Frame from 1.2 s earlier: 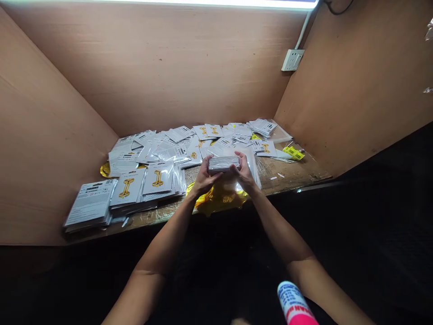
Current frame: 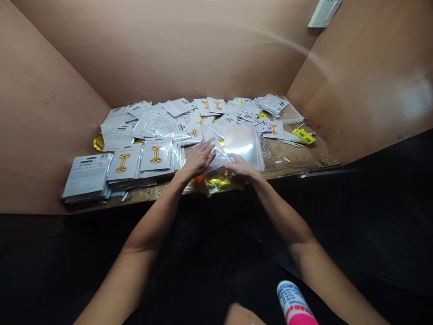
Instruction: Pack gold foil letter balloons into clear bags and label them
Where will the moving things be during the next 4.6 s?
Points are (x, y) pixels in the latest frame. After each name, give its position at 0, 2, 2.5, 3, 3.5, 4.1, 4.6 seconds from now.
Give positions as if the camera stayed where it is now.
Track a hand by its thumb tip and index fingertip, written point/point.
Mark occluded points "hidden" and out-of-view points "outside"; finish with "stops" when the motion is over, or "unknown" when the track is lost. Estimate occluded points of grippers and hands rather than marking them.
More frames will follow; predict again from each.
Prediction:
left hand: (215, 154)/(212, 143) (220, 161)/(220, 144) (210, 198)/(220, 182) (210, 185)/(215, 178) (209, 183)/(213, 180) (210, 181)/(214, 174) (201, 164)/(200, 174)
right hand: (222, 166)/(224, 158) (237, 194)/(239, 199) (251, 191)/(242, 187) (235, 190)/(230, 174) (237, 174)/(234, 178) (237, 164)/(234, 169) (232, 158)/(233, 164)

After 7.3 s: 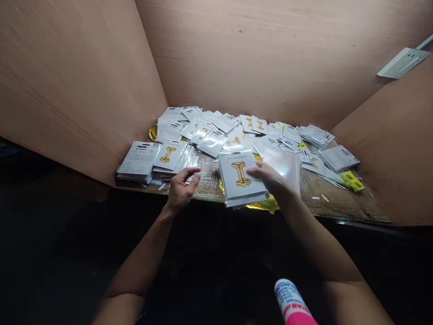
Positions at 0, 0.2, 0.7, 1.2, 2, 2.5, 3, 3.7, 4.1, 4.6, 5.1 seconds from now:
stack of letter balloon packets: hidden (248, 155) (252, 152) (248, 175) (325, 212) (268, 225) (267, 222) (265, 229) (267, 209) (253, 185) (245, 172)
clear plastic bag: hidden hidden hidden hidden (278, 168) (279, 168) (257, 170) (262, 174) (260, 170) (257, 140) (246, 137)
left hand: (200, 172)/(199, 167) (221, 170)/(218, 165) (247, 164)/(238, 157) unknown

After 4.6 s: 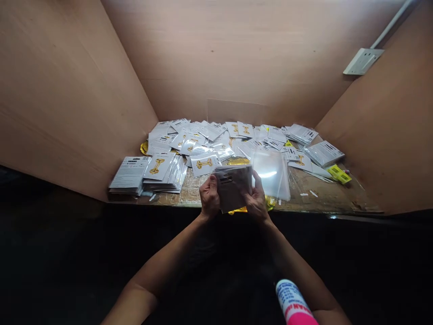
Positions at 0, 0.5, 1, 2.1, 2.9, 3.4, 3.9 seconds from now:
stack of letter balloon packets: (233, 188) (225, 176) (214, 176) (213, 163) (231, 173) (231, 173) (230, 180)
clear plastic bag: (233, 144) (224, 143) (214, 165) (213, 166) (231, 175) (231, 175) (230, 182)
left hand: (213, 175)/(222, 182) (205, 171)/(214, 174) (208, 175)/(204, 168) (209, 171)/(209, 167) (236, 182)/(237, 166) (236, 182)/(238, 166) (226, 193)/(237, 183)
right hand: (240, 186)/(250, 169) (233, 175)/(237, 161) (226, 178)/(228, 165) (228, 179)/(225, 168) (232, 204)/(227, 210) (228, 202)/(229, 208) (282, 257)/(286, 265)

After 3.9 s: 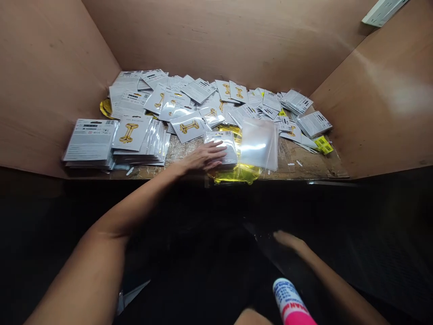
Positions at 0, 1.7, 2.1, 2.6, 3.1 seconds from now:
stack of letter balloon packets: (221, 149) hidden (312, 97) stops
stack of letter balloon packets: (131, 134) (131, 134) (131, 134) (131, 134) (139, 137)
clear plastic bag: (221, 152) hidden (312, 97) stops
left hand: (217, 163)/(228, 153) (221, 156)/(216, 155) (159, 140)/(161, 139) (168, 161)/(143, 140) (140, 160)/(132, 148)

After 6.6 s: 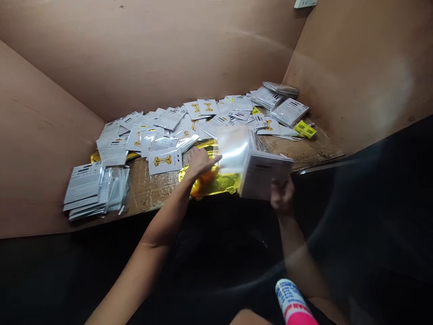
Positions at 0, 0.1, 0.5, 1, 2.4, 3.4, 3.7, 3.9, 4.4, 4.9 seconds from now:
stack of letter balloon packets: (265, 176) (273, 182) (261, 195) (214, 204) (213, 217) (232, 205) (223, 194) (219, 188) (206, 175) (180, 169)
clear plastic bag: (233, 149) (232, 148) (225, 146) (218, 152) (206, 158) (214, 161) (210, 153) (208, 146) (193, 126) (175, 155)
right hand: (271, 179)/(272, 174) (282, 183)/(280, 178) (272, 190)/(263, 183) (223, 194)/(216, 195) (220, 205)/(218, 200) (236, 195)/(239, 192) (229, 188)/(234, 182) (225, 183)/(230, 177) (214, 169)/(219, 157) (184, 167)/(184, 154)

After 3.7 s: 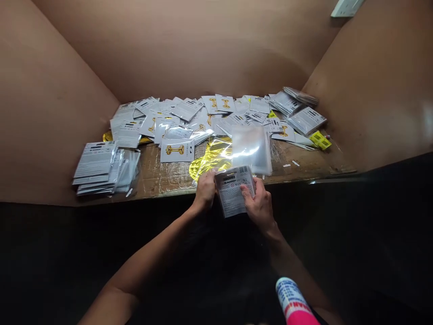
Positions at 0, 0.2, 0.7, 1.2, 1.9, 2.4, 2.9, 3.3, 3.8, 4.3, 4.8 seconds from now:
stack of letter balloon packets: (235, 190) (232, 183) (223, 169) (194, 160) (192, 157) (195, 161) (207, 155) (216, 153) (213, 154) (210, 148) (210, 148)
clear plastic bag: (228, 148) (226, 141) (218, 119) (192, 145) (191, 150) (195, 158) (208, 154) (215, 156) (213, 157) (210, 150) (209, 151)
right hand: (242, 185)/(245, 180) (239, 180)/(243, 175) (231, 165)/(236, 153) (199, 158)/(200, 145) (205, 162)/(202, 151) (206, 162)/(210, 162) (213, 164)/(216, 155) (217, 174)/(221, 170) (216, 186)/(215, 186) (216, 175)/(211, 177) (211, 177)/(212, 181)

